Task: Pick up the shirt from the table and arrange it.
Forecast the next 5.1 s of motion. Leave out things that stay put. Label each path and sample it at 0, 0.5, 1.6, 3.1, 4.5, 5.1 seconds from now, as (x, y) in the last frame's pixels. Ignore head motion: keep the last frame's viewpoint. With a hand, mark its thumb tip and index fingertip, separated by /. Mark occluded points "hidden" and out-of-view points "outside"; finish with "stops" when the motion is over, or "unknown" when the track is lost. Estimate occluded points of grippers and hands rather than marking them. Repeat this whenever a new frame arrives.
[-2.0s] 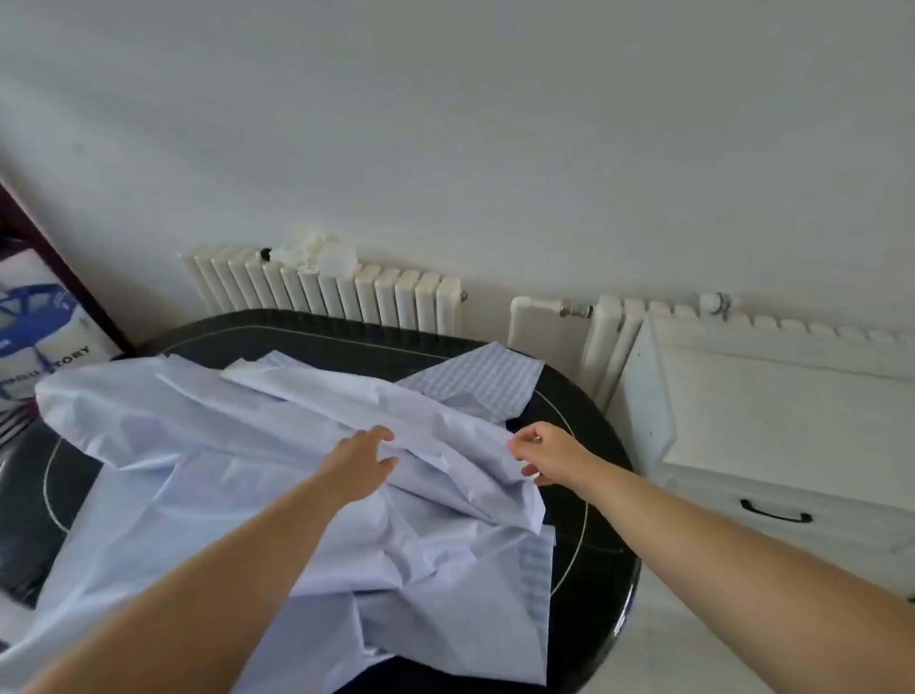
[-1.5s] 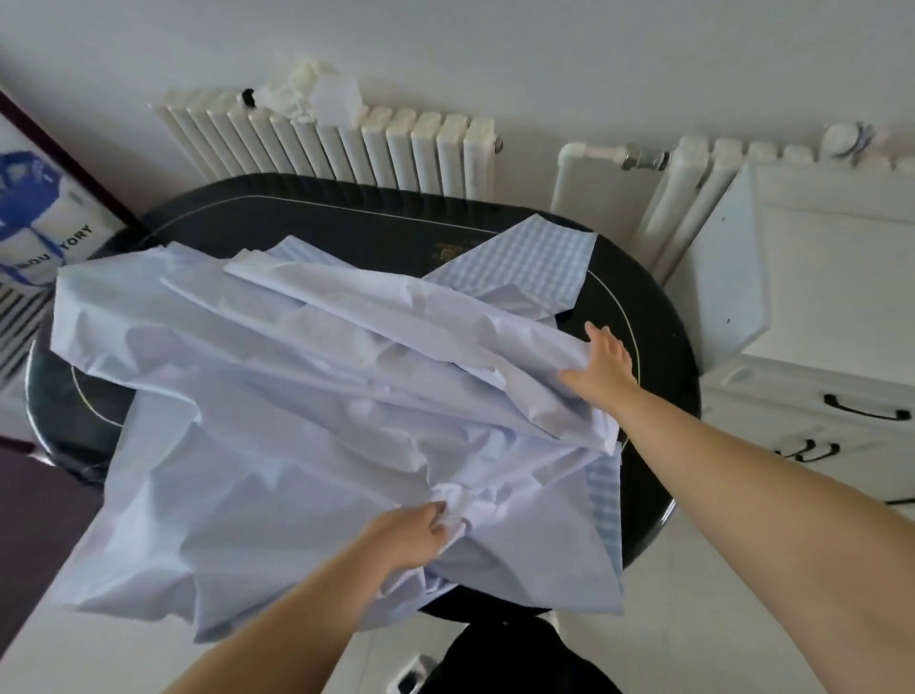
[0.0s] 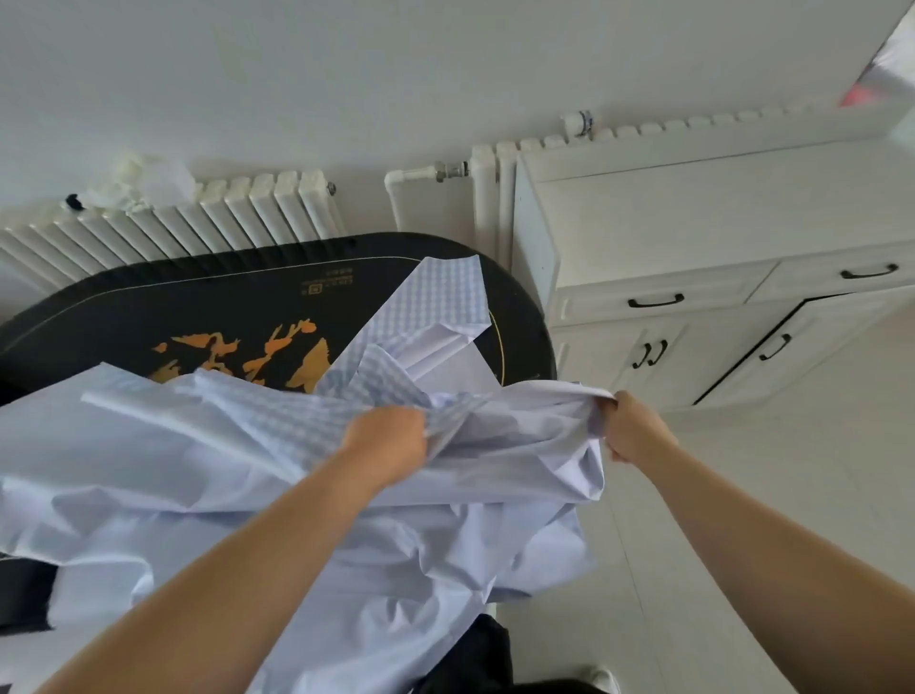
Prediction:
light blue checked shirt: (336, 494) (537, 512) (842, 553) (780, 543) (757, 547) (746, 531)
left hand: (425, 429)/(413, 430) (681, 552)/(667, 562) outside/(850, 505) (870, 451)/(878, 453) (768, 408)/(733, 419) (733, 389)/(715, 408)
right hand: (606, 405)/(607, 417) (757, 385)/(758, 395) (825, 498)/(825, 495) (844, 565)/(855, 520) outside outside

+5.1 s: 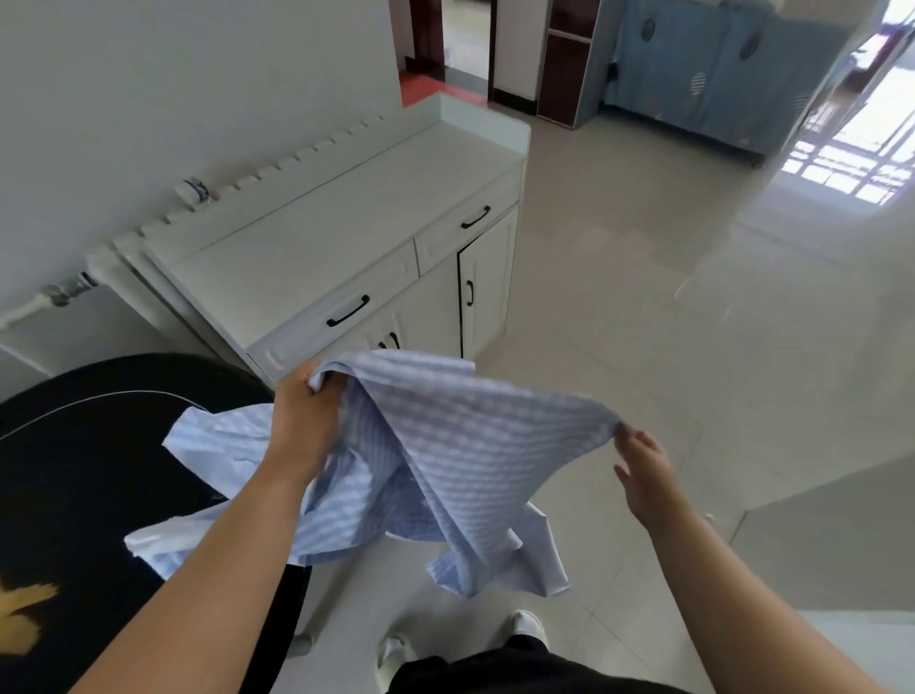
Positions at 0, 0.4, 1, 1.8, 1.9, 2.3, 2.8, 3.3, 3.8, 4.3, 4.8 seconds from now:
light blue checked shirt: (400, 472) (396, 499) (378, 540) (384, 548) (391, 548) (461, 547) (471, 563) (465, 564) (448, 573) (441, 564) (450, 519)
left hand: (339, 374)/(341, 394) (357, 352)/(383, 372) (346, 386)/(369, 400) (331, 438)/(354, 337) (389, 329)/(394, 354) (469, 332)/(439, 374) (465, 350)/(494, 389) (485, 370)/(455, 412) (469, 377)/(450, 407) (461, 372)/(452, 374) (432, 496)/(400, 457)
right hand: (613, 429)/(608, 433) (491, 459)/(483, 465) (509, 366)/(502, 361) (452, 310)/(448, 324) (447, 317)/(446, 329) (478, 348)/(492, 354) (483, 347)/(498, 354) (474, 352)/(494, 352) (450, 361)/(456, 367) (445, 348)/(454, 359) (441, 249)/(451, 271)

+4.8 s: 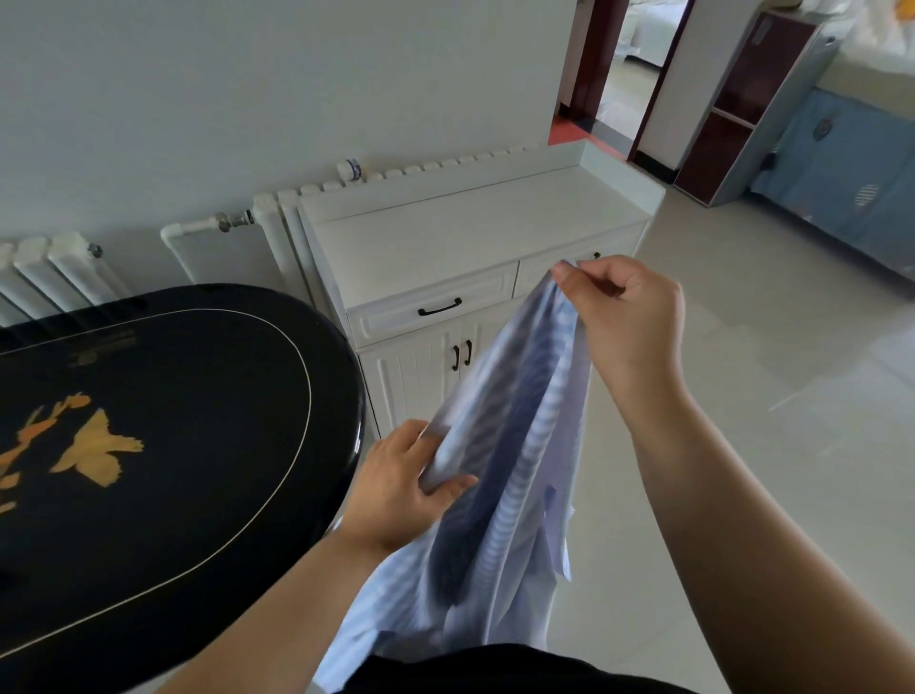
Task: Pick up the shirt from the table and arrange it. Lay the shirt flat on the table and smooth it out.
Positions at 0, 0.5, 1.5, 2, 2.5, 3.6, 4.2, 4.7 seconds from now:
light blue checked shirt: (486, 501) (476, 470) (539, 447) (563, 387) (512, 407) (520, 428) (540, 435) (519, 456)
left hand: (473, 479)/(455, 436) (412, 509)/(404, 491) (410, 416)/(418, 426) (500, 126)/(497, 102) (390, 195)/(380, 195) (398, 254)/(398, 271) (491, 262)/(484, 279) (589, 295)/(573, 312)
right hand: (560, 261)/(562, 282) (570, 234)/(570, 247) (741, 196)/(741, 218) outside (826, 257)/(812, 277) (857, 253)/(831, 275) (729, 247)/(719, 267) (571, 337)/(588, 340)

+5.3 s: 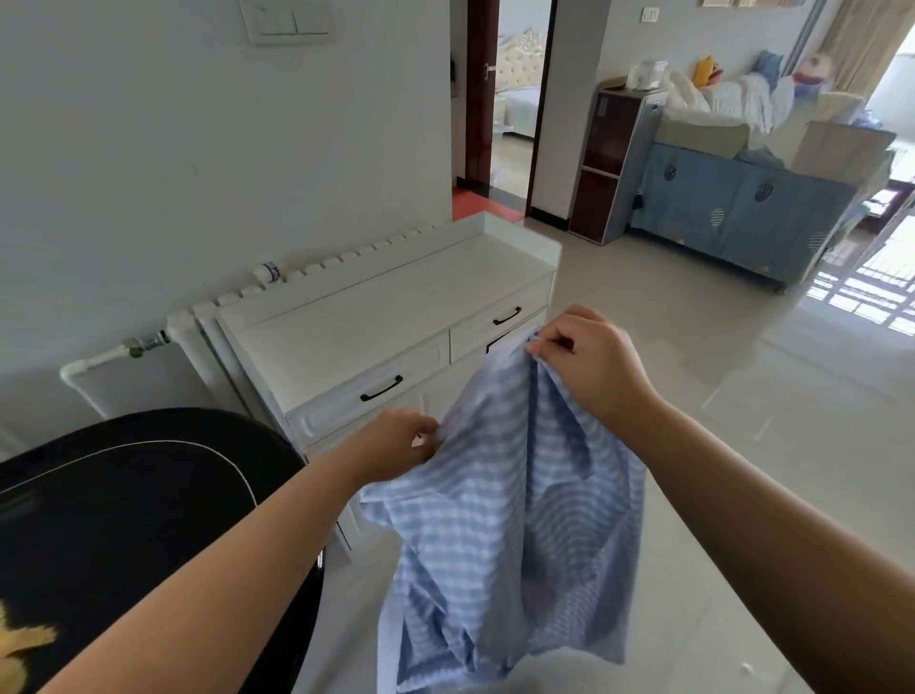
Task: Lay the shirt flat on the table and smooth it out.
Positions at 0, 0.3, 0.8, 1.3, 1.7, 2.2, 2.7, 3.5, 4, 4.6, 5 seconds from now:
light blue checked shirt: (508, 515) (528, 493) (543, 458) (540, 441) (534, 507) (503, 516) (544, 520) (537, 514) (527, 495) (520, 497) (478, 534)
left hand: (439, 436)/(433, 443) (440, 383)/(402, 406) (392, 414)/(399, 412) (336, 385)/(341, 371) (408, 362)/(397, 372) (302, 426)/(276, 417) (344, 441)/(314, 437) (357, 448)/(353, 426) (339, 387)/(308, 385) (354, 385)/(315, 401) (475, 367)/(430, 372)
right hand: (533, 340)/(539, 355) (576, 311)/(583, 327) (631, 283)/(629, 307) (629, 279)/(629, 296) (665, 327)/(668, 355) (609, 340)/(608, 352) (649, 352)/(648, 368) (646, 350)/(645, 365) (638, 353)/(641, 372) (661, 348)/(658, 366) (491, 421)/(507, 332)

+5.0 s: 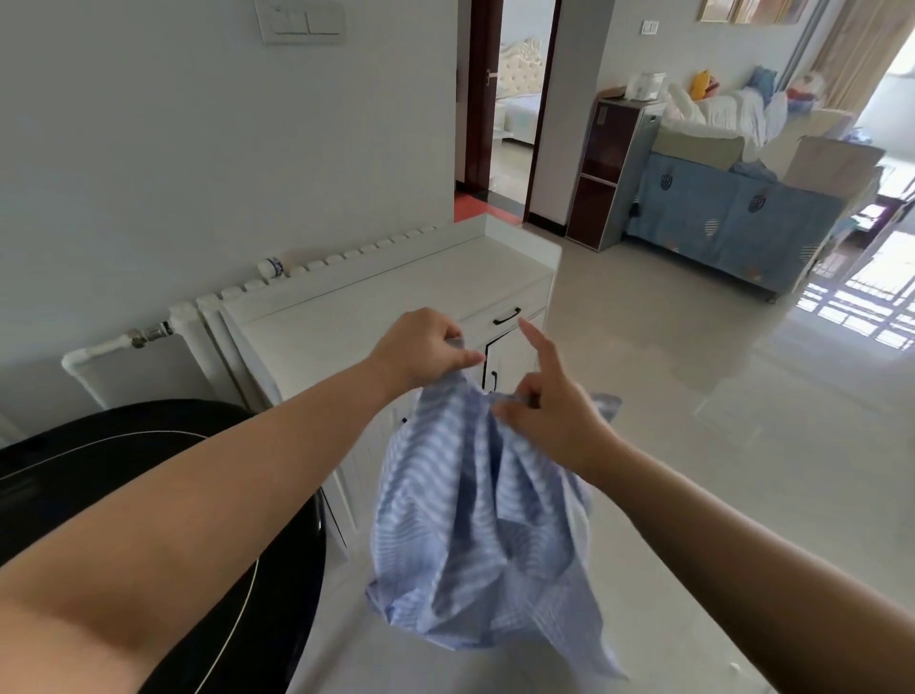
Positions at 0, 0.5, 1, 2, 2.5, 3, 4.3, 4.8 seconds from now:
light blue checked shirt: (486, 515) (440, 526) (488, 493) (522, 506) (507, 495) (498, 489) (476, 528) (482, 531)
left hand: (484, 357)/(441, 360) (444, 433)/(431, 386) (403, 411)/(390, 440) (545, 389)/(519, 328) (383, 332)/(380, 352) (316, 357)/(319, 369) (509, 421)/(511, 390) (519, 416)/(498, 400)
right hand: (499, 408)/(516, 323) (484, 363)/(481, 351) (573, 265)/(580, 261) (533, 371)/(532, 369) (623, 351)/(639, 342) (661, 353)/(674, 356) (497, 404)/(503, 393) (516, 408)/(513, 384)

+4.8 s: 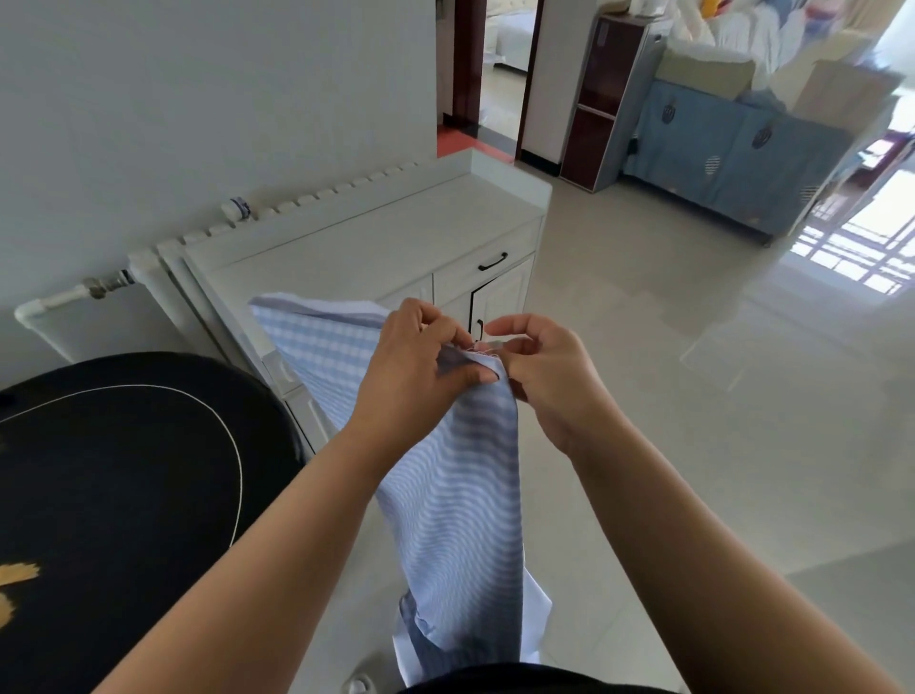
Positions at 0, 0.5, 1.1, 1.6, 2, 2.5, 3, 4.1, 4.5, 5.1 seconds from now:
light blue checked shirt: (450, 486) (454, 486) (457, 483) (462, 486) (463, 482) (477, 440) (502, 426) (452, 439) (463, 445) (465, 410)
left hand: (491, 367)/(469, 350) (488, 351)/(448, 361) (502, 357)/(459, 362) (503, 355)/(462, 364) (495, 368)/(457, 357) (385, 425)/(383, 401) (311, 425)/(319, 413) (306, 366)/(320, 359) (337, 384)/(338, 354) (325, 286)/(305, 267)
right hand: (488, 359)/(484, 333) (492, 348)/(489, 324) (496, 336)/(498, 321) (501, 357)/(488, 355) (504, 333)/(500, 345) (544, 269)/(543, 287) (581, 244)/(580, 258) (638, 280)/(633, 293) (658, 274)/(657, 286) (690, 256)/(681, 264)

